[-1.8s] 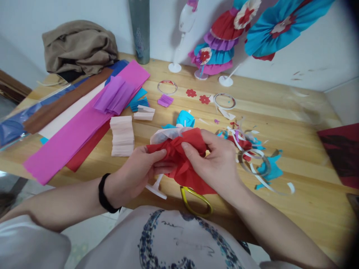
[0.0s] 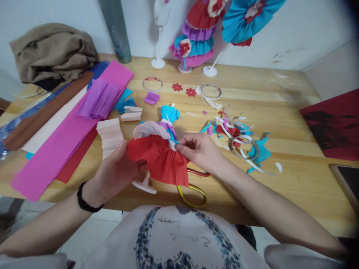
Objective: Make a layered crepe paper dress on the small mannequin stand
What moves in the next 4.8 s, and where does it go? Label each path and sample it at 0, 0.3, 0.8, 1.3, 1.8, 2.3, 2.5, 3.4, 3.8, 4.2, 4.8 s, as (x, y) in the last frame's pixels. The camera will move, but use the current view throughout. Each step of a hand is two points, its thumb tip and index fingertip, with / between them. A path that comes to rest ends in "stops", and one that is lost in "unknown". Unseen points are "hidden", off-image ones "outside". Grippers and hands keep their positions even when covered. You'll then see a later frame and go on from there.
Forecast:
small mannequin with layered crepe paper dress: (160, 145) (157, 145) (157, 145) (155, 145) (155, 144) (152, 144) (153, 144) (155, 142) (156, 141) (154, 140) (152, 142)
left hand: (131, 135)/(150, 141) (126, 153)/(156, 150) (150, 144)/(154, 138) (146, 146)/(150, 138) (145, 140)/(150, 136) (152, 144)/(153, 137) (154, 146)/(155, 138) (144, 137)/(155, 134) (141, 137)/(151, 134) (138, 138)/(151, 133) (148, 143)/(148, 136)
right hand: (175, 147)/(180, 154) (171, 144)/(177, 148) (168, 144)/(174, 148) (169, 142)/(177, 145) (171, 137)/(175, 138) (163, 146)/(160, 147) (162, 143)/(163, 149) (167, 140)/(166, 149) (164, 143)/(165, 150) (164, 142)/(159, 146) (162, 143)/(155, 145)

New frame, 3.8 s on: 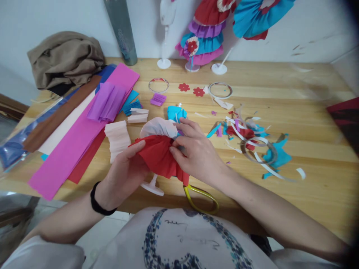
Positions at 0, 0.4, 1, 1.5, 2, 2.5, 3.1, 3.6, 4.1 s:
left hand: (148, 140)/(158, 137) (145, 142)/(157, 136) (155, 146)/(155, 139) (149, 146)/(152, 139) (156, 145)/(158, 137) (151, 142)/(155, 138) (158, 143)/(159, 139) (158, 138)/(156, 134) (161, 139)/(158, 134)
right hand: (171, 146)/(172, 153) (171, 145)/(166, 149) (169, 146)/(162, 148) (175, 142)/(165, 145) (183, 140)/(172, 135) (182, 139)/(172, 127) (181, 138)/(177, 133) (181, 143)/(167, 131) (174, 147)/(171, 151)

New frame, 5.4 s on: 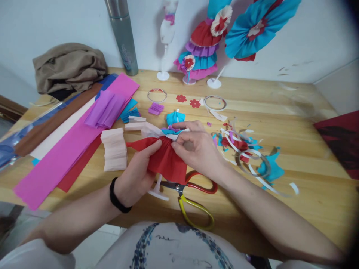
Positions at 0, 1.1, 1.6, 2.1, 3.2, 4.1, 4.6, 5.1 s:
small mannequin with layered crepe paper dress: (165, 146) (163, 144) (162, 144) (162, 144) (161, 141) (162, 141) (164, 137) (162, 139)
left hand: (162, 141)/(164, 140) (157, 140)/(159, 139) (155, 136)/(161, 137) (149, 135)/(159, 134) (153, 144)/(158, 137) (167, 145)/(164, 136) (154, 146)/(169, 133) (171, 147)/(164, 140)
right hand: (174, 143)/(179, 153) (178, 142)/(172, 144) (164, 163)/(164, 149) (182, 143)/(172, 142) (183, 143)/(171, 144) (181, 147)/(173, 156) (181, 144)/(166, 143) (178, 143)/(165, 139)

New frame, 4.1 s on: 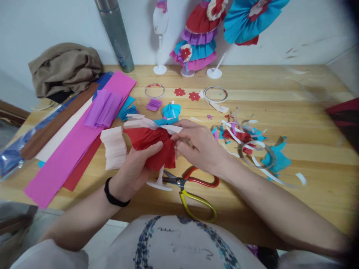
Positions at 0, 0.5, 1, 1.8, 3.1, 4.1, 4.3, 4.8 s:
small mannequin with layered crepe paper dress: (160, 137) (161, 133) (159, 136) (158, 139) (161, 139) (161, 140) (162, 140) (165, 143)
left hand: (164, 142)/(161, 132) (149, 143)/(165, 129) (167, 143)/(161, 136) (162, 138)/(160, 133) (170, 150)/(167, 139) (172, 151)/(166, 140) (174, 153)/(167, 142) (174, 164)/(172, 152)
right hand: (179, 142)/(172, 152) (180, 139)/(164, 139) (176, 139)/(163, 135) (180, 144)/(166, 149) (172, 144)/(162, 118) unknown

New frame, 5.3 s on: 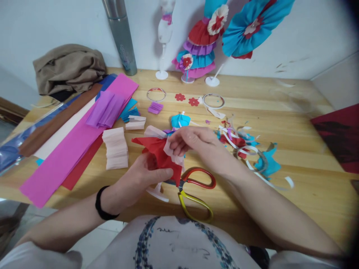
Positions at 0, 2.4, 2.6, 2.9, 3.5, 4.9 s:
small mannequin with layered crepe paper dress: (167, 146) (186, 106) (192, 103) (198, 102) (192, 109) (195, 113)
right hand: (176, 128)/(171, 144) (198, 100)/(198, 94) (207, 95)/(209, 95) (210, 92)/(211, 91) (195, 100)/(200, 91) (202, 107)/(202, 100)

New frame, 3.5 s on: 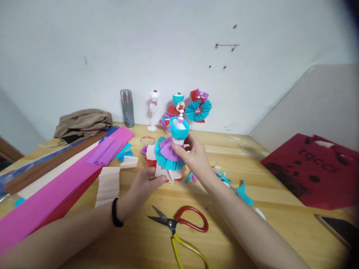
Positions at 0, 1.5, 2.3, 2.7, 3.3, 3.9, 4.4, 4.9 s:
left hand: (171, 178)/(166, 181) (159, 164)/(148, 182) (168, 186)/(158, 194) (159, 178)/(154, 179) (166, 174)/(159, 178) (158, 163)/(156, 172) (164, 178)/(160, 180) (170, 182)/(169, 183)

